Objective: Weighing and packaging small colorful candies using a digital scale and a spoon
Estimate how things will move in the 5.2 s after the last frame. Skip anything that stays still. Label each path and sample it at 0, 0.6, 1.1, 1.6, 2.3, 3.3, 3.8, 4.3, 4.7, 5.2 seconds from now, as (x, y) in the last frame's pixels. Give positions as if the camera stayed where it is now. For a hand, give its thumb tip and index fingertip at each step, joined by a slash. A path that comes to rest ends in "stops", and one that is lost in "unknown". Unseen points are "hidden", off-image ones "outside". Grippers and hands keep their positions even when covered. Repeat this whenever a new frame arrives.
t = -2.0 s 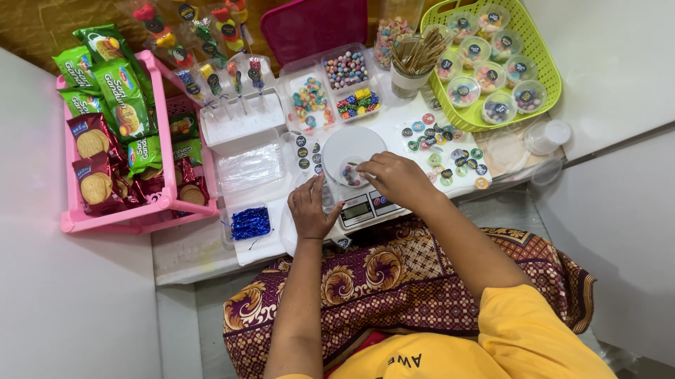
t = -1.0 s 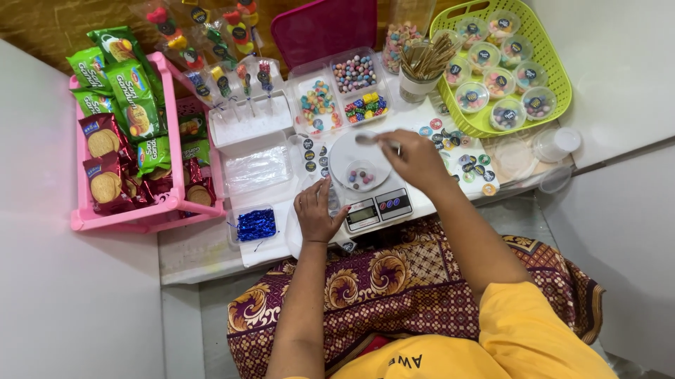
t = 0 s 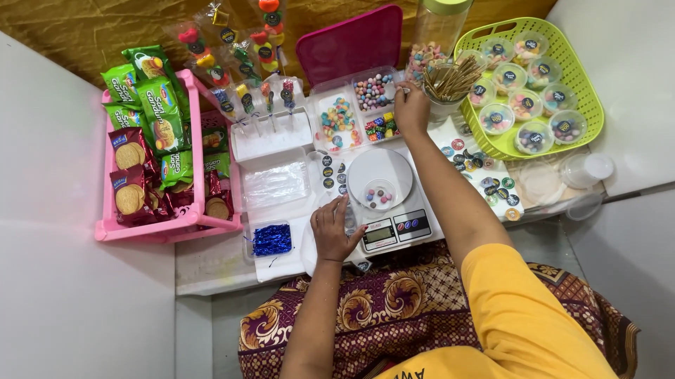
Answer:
small metal spoon: (399, 88) (406, 100) (409, 115) (406, 171) (389, 206) stops
right hand: (401, 89)/(397, 87) (412, 98)/(408, 95) (419, 111)/(413, 106) (429, 163)/(421, 162) (392, 209)/(387, 205) (390, 210)/(387, 207) (387, 207)/(385, 203) (387, 211)/(386, 207) (392, 207)/(390, 204) (386, 209)/(383, 206)

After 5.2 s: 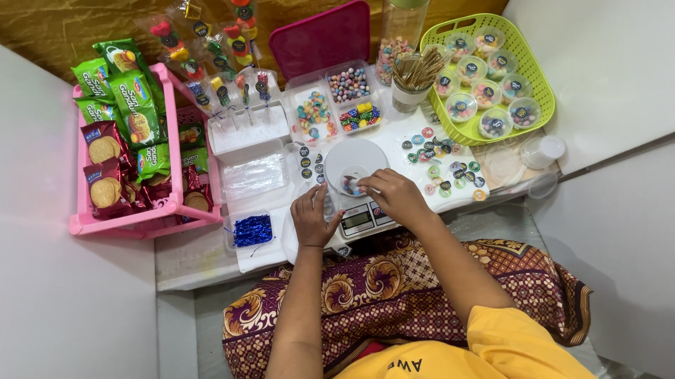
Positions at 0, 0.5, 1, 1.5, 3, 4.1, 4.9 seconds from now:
small metal spoon: (364, 185) (366, 183) (364, 184) (363, 184) (367, 80) (368, 87) (377, 106)
right hand: (363, 188)/(360, 185) (367, 186)/(364, 182) (364, 187)/(362, 183) (364, 188)/(362, 184) (368, 78)/(365, 76) (379, 86)/(377, 84) (392, 106)/(386, 101)

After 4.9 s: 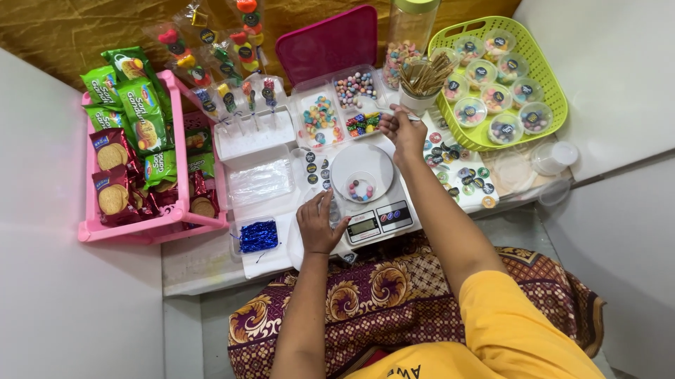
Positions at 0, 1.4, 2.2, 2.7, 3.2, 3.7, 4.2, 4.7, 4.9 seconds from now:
small metal spoon: (385, 112) (373, 190) (374, 191) (374, 195) (376, 194) (376, 192) (375, 199) (374, 188) (370, 193)
right hand: (400, 111)/(393, 106) (376, 191)/(372, 189) (377, 193)/(372, 190) (374, 198)/(371, 194) (374, 197)/(370, 193) (374, 197)/(370, 193) (374, 202)/(370, 199) (374, 193)/(371, 189) (370, 198)/(367, 192)

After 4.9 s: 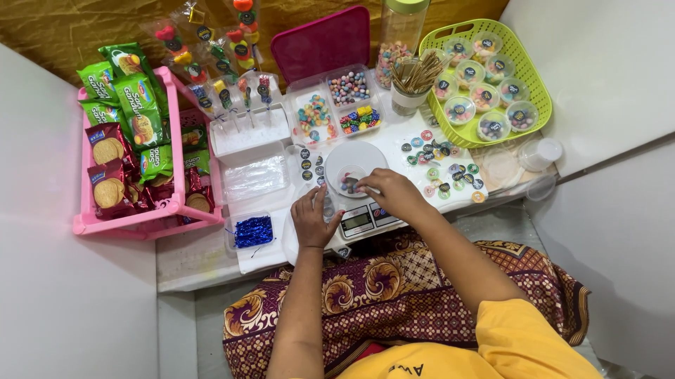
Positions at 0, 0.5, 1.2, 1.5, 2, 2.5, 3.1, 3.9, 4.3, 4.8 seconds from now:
small metal spoon: (363, 185) (364, 182) (368, 182) (378, 112) (364, 84) (370, 92) (376, 91) (369, 93) (372, 94) (373, 98)
right hand: (363, 190)/(360, 185) (365, 186)/(362, 181) (365, 184)/(361, 180) (379, 109)/(376, 109) (364, 80)/(362, 79) (377, 91)/(373, 88) (377, 90)/(373, 87) (370, 92)/(366, 90) (377, 93)/(372, 91) (381, 95)/(378, 92)

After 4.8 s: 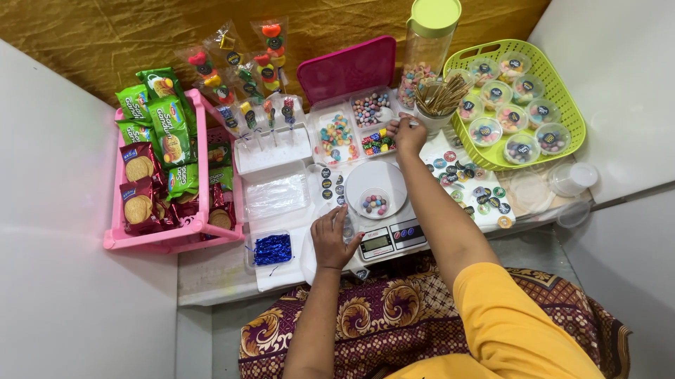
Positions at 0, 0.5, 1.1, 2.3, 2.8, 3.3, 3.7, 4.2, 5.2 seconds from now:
small metal spoon: (398, 119) (399, 121) (403, 181) (390, 211) (388, 213) (389, 207) (389, 204) (384, 214) (389, 210)
right hand: (406, 117)/(402, 113) (410, 119)/(405, 116) (423, 177)/(413, 175) (388, 215)/(385, 209) (385, 218)/(383, 211) (387, 211)/(384, 205) (388, 208)/(385, 202) (383, 218)/(380, 212) (391, 214)/(386, 209)

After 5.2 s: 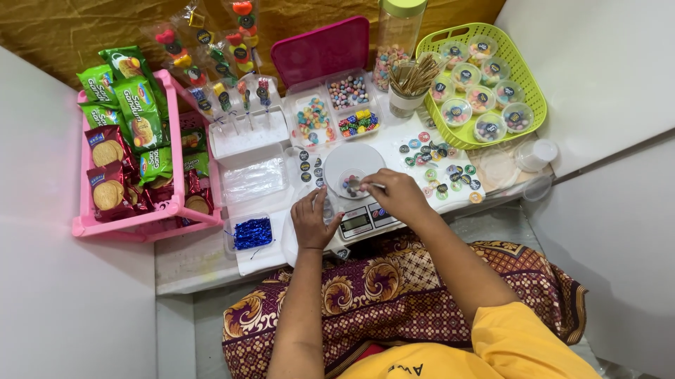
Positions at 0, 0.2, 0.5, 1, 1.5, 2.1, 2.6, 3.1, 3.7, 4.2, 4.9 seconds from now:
small metal spoon: (366, 183) (366, 186) (365, 185) (372, 146) (360, 91) (360, 94) (365, 95) (383, 127) (367, 185) (367, 191) (369, 194)
right hand: (368, 187)/(363, 182) (367, 188)/(362, 184) (366, 188)/(362, 184) (371, 146)/(370, 141) (361, 90)/(360, 88) (361, 93)/(361, 90) (371, 94)/(368, 92) (386, 123)/(382, 121) (368, 188)/(363, 183) (364, 195)/(360, 190) (363, 199)/(361, 194)

